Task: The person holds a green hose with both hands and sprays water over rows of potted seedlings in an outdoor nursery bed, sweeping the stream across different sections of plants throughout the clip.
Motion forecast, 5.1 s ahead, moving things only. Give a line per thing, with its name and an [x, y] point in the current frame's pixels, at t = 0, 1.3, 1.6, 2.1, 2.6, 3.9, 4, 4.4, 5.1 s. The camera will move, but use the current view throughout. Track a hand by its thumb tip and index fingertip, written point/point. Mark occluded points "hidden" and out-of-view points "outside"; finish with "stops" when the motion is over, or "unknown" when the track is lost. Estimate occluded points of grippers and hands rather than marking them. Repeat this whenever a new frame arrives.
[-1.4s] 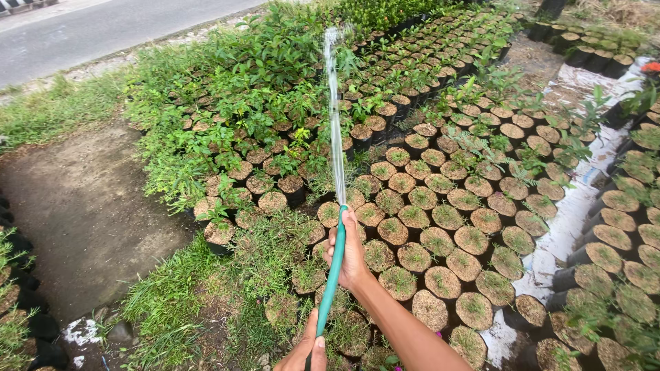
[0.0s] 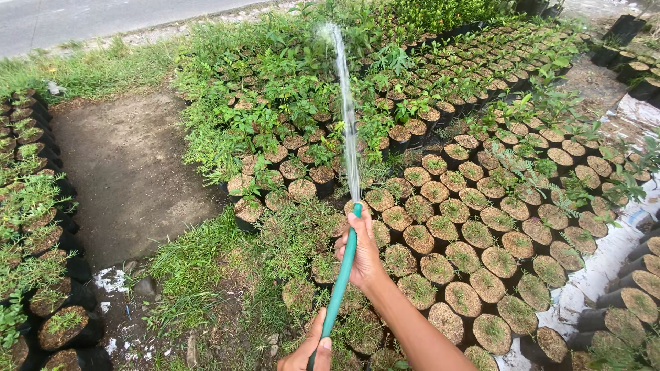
green garden hose: [344, 271] [335, 274] [332, 279] [320, 285] [280, 321] [349, 230] [356, 229] [381, 228] [416, 227]
left hand: [325, 336]/[317, 307] [313, 343]/[308, 313] [304, 350]/[302, 320] [287, 354]/[287, 328] outside/[247, 353] [343, 310]/[335, 271] [352, 307]/[345, 270] [380, 321]/[368, 282] [373, 335]/[371, 307]
right hand: [350, 214]/[355, 206] [336, 218]/[342, 207] [336, 223]/[345, 211] [325, 234]/[338, 218] [296, 271]/[307, 259] [348, 166]/[344, 184] [354, 164]/[353, 189] [367, 153]/[367, 170] [411, 126]/[411, 144]

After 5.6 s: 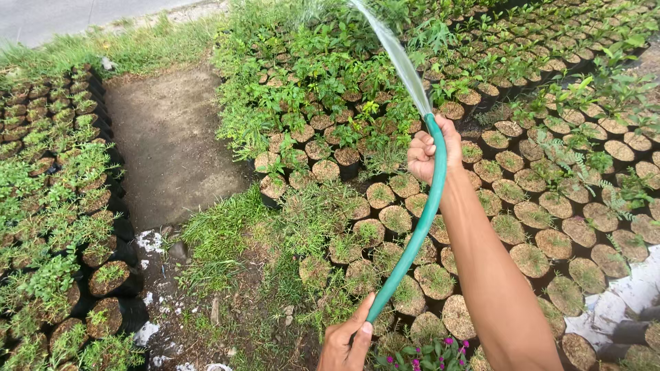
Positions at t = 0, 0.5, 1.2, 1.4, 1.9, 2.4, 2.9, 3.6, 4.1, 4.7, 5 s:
green garden hose: [425, 224] [427, 220] [431, 222] [432, 223] [433, 222] [432, 218] [427, 219] [419, 200] [425, 196] [409, 191] [403, 189]
left hand: [367, 323]/[369, 293] [363, 329]/[365, 301] [366, 327]/[367, 298] [368, 327]/[369, 299] [366, 327]/[368, 300] [364, 327]/[364, 298] [364, 318]/[366, 288] [374, 285]/[375, 249] [388, 270]/[390, 235] [380, 255]/[384, 219] [378, 257]/[378, 223]
right hand: [439, 114]/[436, 132] [445, 105]/[439, 123] [455, 110]/[450, 128] [457, 110]/[452, 129] [463, 108]/[455, 124] [466, 106]/[455, 126] [453, 111]/[448, 134] [442, 111]/[434, 130] [444, 104]/[435, 126] [426, 107]/[418, 133] [411, 109]/[407, 134]

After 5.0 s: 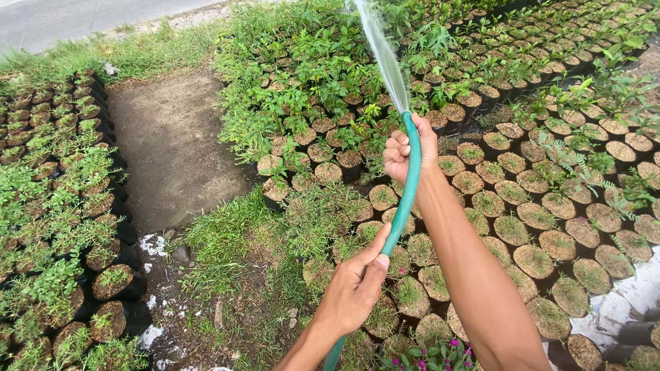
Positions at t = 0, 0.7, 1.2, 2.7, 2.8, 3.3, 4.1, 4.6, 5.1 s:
green garden hose: [409, 192] [402, 189] [410, 188] [411, 204] [411, 205] [412, 212] [403, 213] [402, 210] [435, 214]
left hand: [387, 260]/[386, 225] [386, 262]/[383, 226] [382, 264]/[382, 229] [366, 277]/[375, 246] [367, 279]/[375, 248] [369, 287]/[376, 256] [371, 290]/[375, 257] [380, 286]/[379, 252] [401, 289]/[404, 256]
right hand: [416, 112]/[412, 137] [395, 115]/[395, 136] [419, 115]/[414, 134] [437, 129]/[425, 158] [436, 129]/[424, 160] [437, 136]/[425, 162] [415, 141]/[408, 168] [406, 138]/[403, 163] [455, 142]/[445, 168]

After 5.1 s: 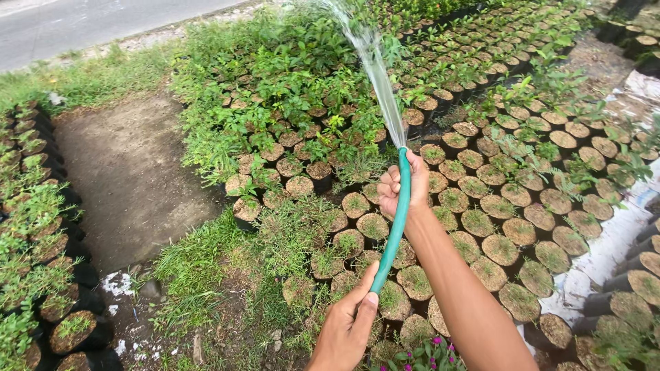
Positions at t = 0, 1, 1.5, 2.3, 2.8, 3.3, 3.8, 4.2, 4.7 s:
green garden hose: [400, 220] [416, 230] [410, 234] [408, 231] [398, 234] [400, 235] [412, 232] [420, 230] [418, 232]
left hand: [375, 299]/[375, 265] [387, 304]/[388, 271] [387, 308]/[386, 273] [393, 301]/[391, 265] [389, 302]/[386, 266] stops
right hand: [411, 148]/[405, 174] [434, 156]/[426, 177] [417, 163]/[414, 184] [408, 165]/[408, 184] [387, 173]/[391, 188] [395, 169]/[398, 188] [426, 166]/[419, 181] [446, 163]/[434, 176] [444, 163]/[431, 183]

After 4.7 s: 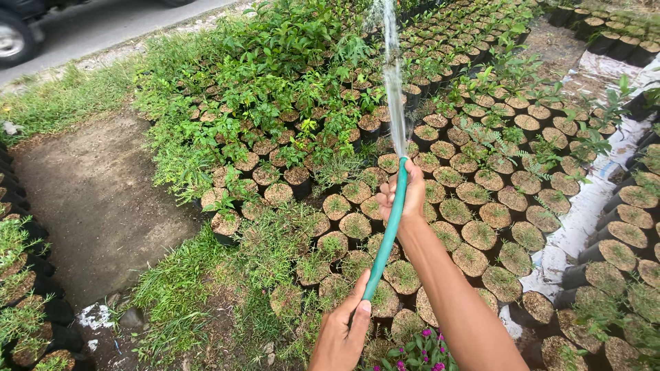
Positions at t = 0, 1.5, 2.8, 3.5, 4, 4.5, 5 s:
green garden hose: [392, 229] [382, 239] [370, 246] [384, 239] [378, 239] stops
left hand: [366, 304]/[365, 270] [372, 315]/[365, 281] [359, 321]/[354, 284] [362, 314]/[359, 280] stops
right hand: [411, 158]/[400, 179] [374, 168]/[377, 187] [364, 179]/[364, 199] [399, 172]/[392, 195] [385, 172]/[378, 182] [376, 172]/[372, 192] [387, 175]/[381, 186]

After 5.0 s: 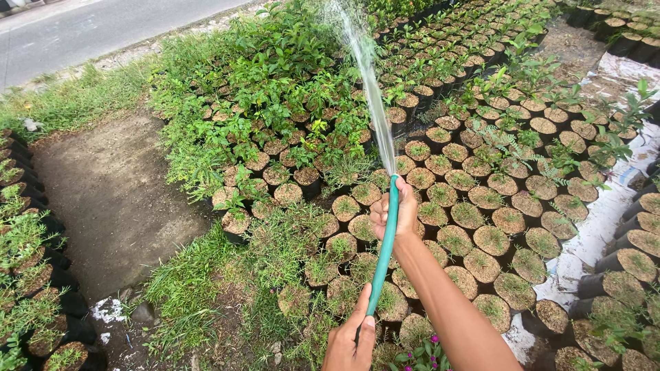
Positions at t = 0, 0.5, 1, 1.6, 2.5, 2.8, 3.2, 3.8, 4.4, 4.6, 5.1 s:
green garden hose: [388, 244] [385, 247] [377, 252] [362, 269] [382, 275] [390, 283] [397, 287] [394, 281] [409, 264] [427, 258] [436, 253]
left hand: [367, 320]/[365, 286] [369, 321]/[364, 287] [364, 329]/[358, 294] [359, 342]/[348, 310] [356, 357]/[355, 320] [358, 362]/[359, 325] [362, 366]/[364, 332] [364, 358]/[364, 324] [375, 341]/[377, 305] [389, 343]/[391, 303] [403, 328]/[405, 291]
right hand: [400, 178]/[393, 189] [393, 180]/[389, 196] [375, 186]/[373, 203] [350, 204]/[349, 220] [397, 203]/[391, 214] [409, 211]/[404, 220] [415, 216]/[410, 222] [409, 209]/[403, 207] [434, 189]/[427, 191] [456, 184]/[447, 181] [460, 178]/[453, 183]

